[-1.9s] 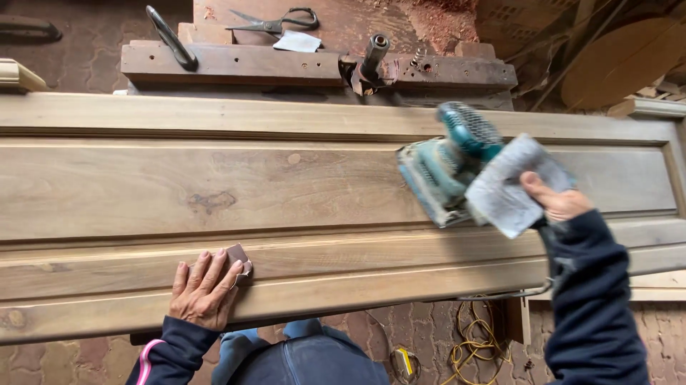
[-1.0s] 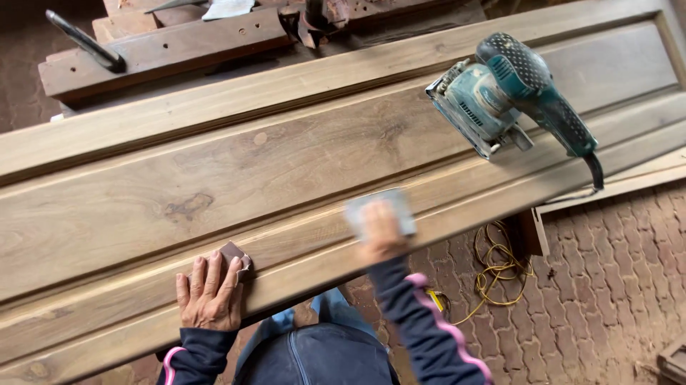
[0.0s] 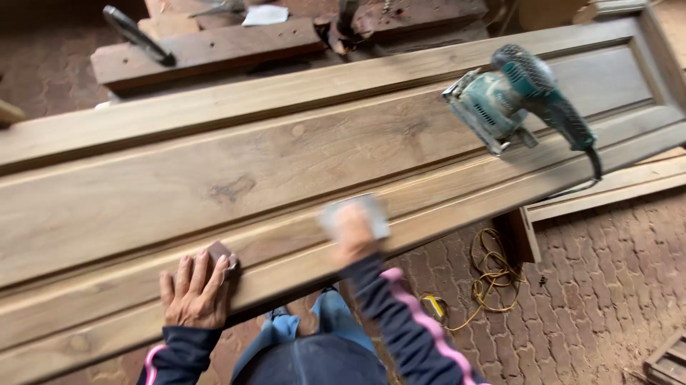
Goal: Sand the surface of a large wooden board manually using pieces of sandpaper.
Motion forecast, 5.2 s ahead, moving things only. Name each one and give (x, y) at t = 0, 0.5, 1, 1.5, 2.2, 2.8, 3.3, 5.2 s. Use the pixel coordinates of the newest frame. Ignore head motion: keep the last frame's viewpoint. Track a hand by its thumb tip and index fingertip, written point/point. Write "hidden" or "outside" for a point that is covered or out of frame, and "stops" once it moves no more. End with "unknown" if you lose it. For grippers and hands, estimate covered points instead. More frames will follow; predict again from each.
gray sandpaper sheet: (355, 219) (408, 208) (413, 219) (380, 219) (445, 217) (297, 238) (326, 233) (511, 183)
small folded brown sandpaper: (222, 258) (222, 260) (175, 263) (172, 269) (368, 219) (131, 272) (132, 269) hidden
left hand: (226, 285)/(220, 259) (227, 285)/(222, 260) (181, 290)/(173, 267) (180, 295)/(172, 270) (355, 244)/(369, 222) (145, 293)/(130, 271) (147, 292)/(132, 269) unknown
right hand: (346, 236)/(346, 211) (390, 212)/(392, 200) (391, 219)/(390, 223) (353, 223)/(347, 208) (430, 215)/(436, 202) (291, 257)/(281, 237) (324, 241)/(317, 225) (493, 184)/(496, 182)

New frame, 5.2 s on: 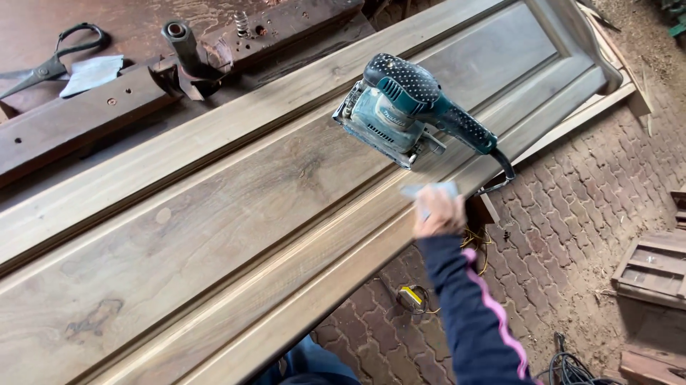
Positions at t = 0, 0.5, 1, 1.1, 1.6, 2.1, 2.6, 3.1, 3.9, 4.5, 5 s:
gray sandpaper sheet: (432, 199) (422, 211) (336, 292) (385, 255) outside (299, 346) (342, 308) (358, 282) (179, 372) outside (207, 382)
right hand: (415, 204)/(418, 201) (408, 220)/(409, 210) (335, 313)/(331, 288) (367, 275)/(366, 252) outside (287, 342)/(298, 326) (323, 308)/(329, 299) (340, 286)/(345, 275) (196, 378)/(180, 353) outside/(167, 383) (211, 376)/(204, 363)

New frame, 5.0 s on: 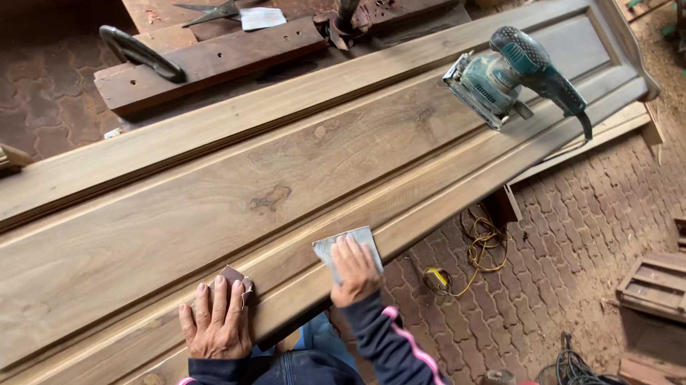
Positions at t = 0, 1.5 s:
gray sandpaper sheet: (348, 253) (488, 157)
small folded brown sandpaper: (237, 284) (259, 265)
left hand: (245, 305)/(236, 282) (279, 280)/(265, 270)
right hand: (351, 249)/(346, 238) (476, 169)/(470, 160)

